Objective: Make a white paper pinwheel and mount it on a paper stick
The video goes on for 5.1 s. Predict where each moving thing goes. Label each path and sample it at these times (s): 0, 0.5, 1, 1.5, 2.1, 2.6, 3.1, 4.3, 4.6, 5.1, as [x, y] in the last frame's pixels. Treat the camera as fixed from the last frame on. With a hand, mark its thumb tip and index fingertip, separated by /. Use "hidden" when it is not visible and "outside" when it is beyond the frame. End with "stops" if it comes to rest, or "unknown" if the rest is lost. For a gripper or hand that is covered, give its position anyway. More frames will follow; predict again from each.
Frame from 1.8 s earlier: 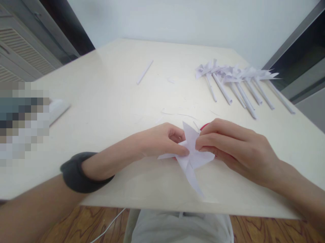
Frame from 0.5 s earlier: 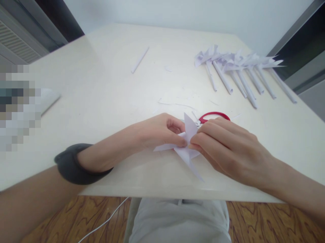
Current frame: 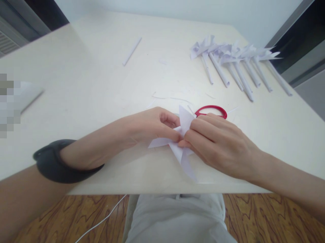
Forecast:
white paper pinwheel head: [182, 140] [186, 127] [190, 112] [190, 112] [191, 119] [210, 90] [222, 78] [284, 24] [286, 21] [295, 24]
rolled white paper stick: [133, 51] [133, 51] [133, 51] [133, 51] [133, 51] [133, 51] [133, 51] [171, 104] [174, 105] [175, 107]
left hand: [179, 139]/[179, 141] [188, 128]/[179, 135] [185, 115]/[194, 118] [195, 118]/[192, 117] [195, 117]/[193, 121] [180, 93]/[181, 93] [114, 49]/[110, 47] [153, 131]/[155, 132] [156, 134]/[159, 135] [155, 136]/[159, 136]
right hand: [185, 139]/[193, 146] [198, 126]/[191, 129] [201, 114]/[199, 117] [202, 113]/[200, 117] [202, 118]/[203, 125] [216, 95]/[219, 99] [228, 83]/[231, 87] [283, 39]/[276, 52] [289, 34]/[281, 51] [298, 30]/[289, 48]

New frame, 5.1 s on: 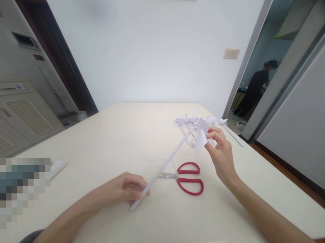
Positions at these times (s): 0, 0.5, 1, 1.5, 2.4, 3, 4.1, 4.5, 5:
white paper pinwheel head: [201, 135] [201, 136] [202, 136] [198, 139] [193, 145] [191, 146] [187, 144] [188, 148] [190, 151]
rolled white paper stick: [161, 170] [163, 170] [163, 170] [167, 163] [154, 158] [159, 188] [153, 191] [153, 194] [154, 195]
left hand: [146, 197]/[149, 198] [146, 199]/[148, 199] [146, 201]/[147, 201] [160, 178]/[170, 157] [158, 159]/[174, 145] [173, 170]/[182, 155] [171, 168]/[180, 162] [173, 171]/[181, 163] [175, 174]/[183, 168]
right hand: [202, 137]/[204, 142] [203, 139]/[204, 143] [202, 141]/[203, 145] [198, 146]/[198, 146] [196, 148]/[198, 147] [194, 144]/[201, 136] [199, 140]/[196, 138] [197, 142]/[196, 137] [195, 142]/[196, 138]

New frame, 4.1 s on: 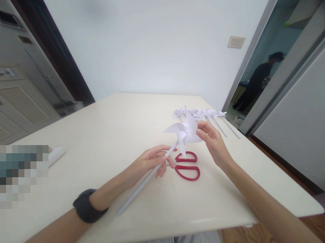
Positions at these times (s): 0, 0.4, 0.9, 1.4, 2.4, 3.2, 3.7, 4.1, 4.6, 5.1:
white paper pinwheel head: [185, 133] [186, 137] [188, 140] [188, 141] [187, 137] [191, 133] [188, 134] [184, 130] [177, 121] [174, 107]
rolled white paper stick: [151, 175] [151, 177] [152, 179] [151, 179] [151, 177] [156, 175] [153, 173] [152, 171] [151, 163] [165, 148]
left hand: [169, 155]/[178, 150] [171, 158]/[179, 152] [173, 161]/[181, 156] [172, 161]/[181, 155] [171, 160]/[180, 153] [173, 164]/[179, 153] [170, 159]/[178, 151] [167, 155]/[176, 149] [165, 145]/[171, 143] [172, 129]/[175, 131]
right hand: [197, 129]/[195, 127] [195, 131]/[194, 127] [193, 132]/[194, 128] [191, 136]/[196, 137] [192, 138]/[192, 138] [194, 136]/[196, 141] [189, 137]/[202, 131] [212, 123]/[210, 120] [189, 138]/[187, 136] [170, 164]/[168, 164]

